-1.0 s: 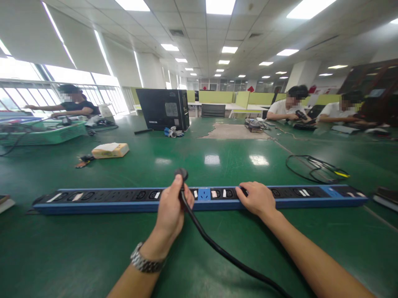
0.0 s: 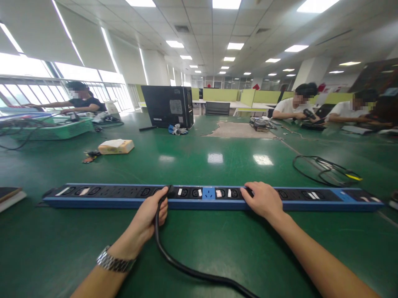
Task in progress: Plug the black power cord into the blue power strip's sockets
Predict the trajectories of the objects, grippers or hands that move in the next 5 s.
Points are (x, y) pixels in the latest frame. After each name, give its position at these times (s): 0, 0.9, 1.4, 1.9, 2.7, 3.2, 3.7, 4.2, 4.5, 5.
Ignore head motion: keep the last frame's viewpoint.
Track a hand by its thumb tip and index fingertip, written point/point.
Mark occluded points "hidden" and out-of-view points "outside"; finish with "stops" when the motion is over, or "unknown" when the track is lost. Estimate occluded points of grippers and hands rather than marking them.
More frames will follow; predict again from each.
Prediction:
black power cord with plug: (174, 263) (186, 266) (215, 246) (218, 243) (295, 231) (289, 232) (283, 237) (286, 232) (287, 234) (277, 238)
left hand: (169, 187)/(160, 209) (184, 181)/(186, 195) (210, 188)/(209, 206) (207, 187)/(203, 204) (200, 189)/(204, 186) stops
right hand: (242, 189)/(245, 189) (242, 188)/(245, 189) (242, 189)/(244, 188) (229, 186)/(231, 184) (244, 170)/(240, 172) (247, 185)/(245, 188) stops

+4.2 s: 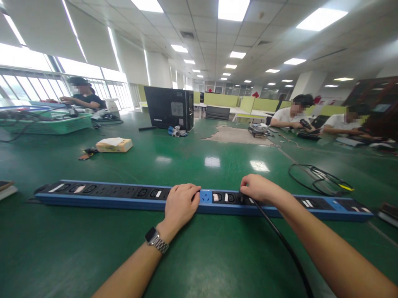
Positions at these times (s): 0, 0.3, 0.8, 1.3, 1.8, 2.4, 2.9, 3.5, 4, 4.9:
black power cord with plug: (281, 238) (282, 240) (272, 244) (268, 243) (295, 231) (343, 241) (338, 248) (367, 244) outside outside
left hand: (198, 192)/(202, 189) (198, 192)/(202, 189) (198, 192)/(202, 189) (198, 192)/(201, 189) (199, 192)/(202, 189) (199, 192)/(202, 189) (199, 192)/(202, 189) (200, 192)/(202, 189) (200, 192)/(201, 189) (206, 194)/(201, 189)
right hand: (244, 189)/(243, 192) (244, 191)/(242, 193) (246, 190)/(245, 193) (243, 194)/(244, 195) (262, 177)/(259, 177) (294, 194)/(289, 195) (293, 197)/(289, 196) (324, 188)/(324, 190) (341, 194)/(334, 195) (335, 199)/(331, 202)

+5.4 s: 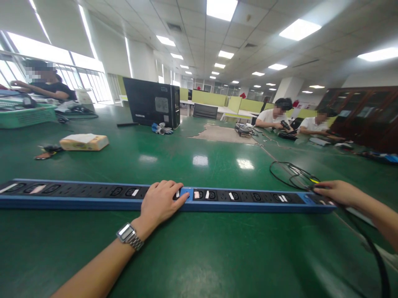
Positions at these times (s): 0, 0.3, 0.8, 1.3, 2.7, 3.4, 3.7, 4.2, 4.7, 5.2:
black power cord with plug: (364, 236) (362, 239) (354, 241) (355, 236) (308, 232) (272, 233) (258, 231) (254, 234) (255, 233) (258, 234)
right hand: (315, 187)/(313, 190) (309, 191)/(303, 190) (298, 194)/(295, 194) (299, 185)/(297, 184) (259, 177)/(259, 179) (232, 186)/(232, 188) (225, 186)/(225, 188) stops

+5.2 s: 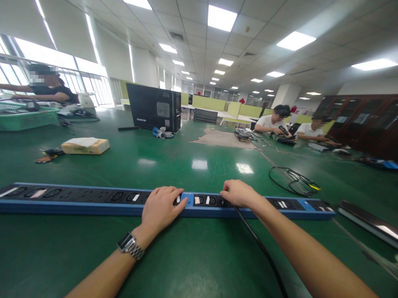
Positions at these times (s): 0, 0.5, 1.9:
black power cord with plug: (259, 242) (251, 246) (245, 244)
right hand: (224, 193)/(225, 195) (221, 195)/(224, 195) (217, 190)/(219, 190)

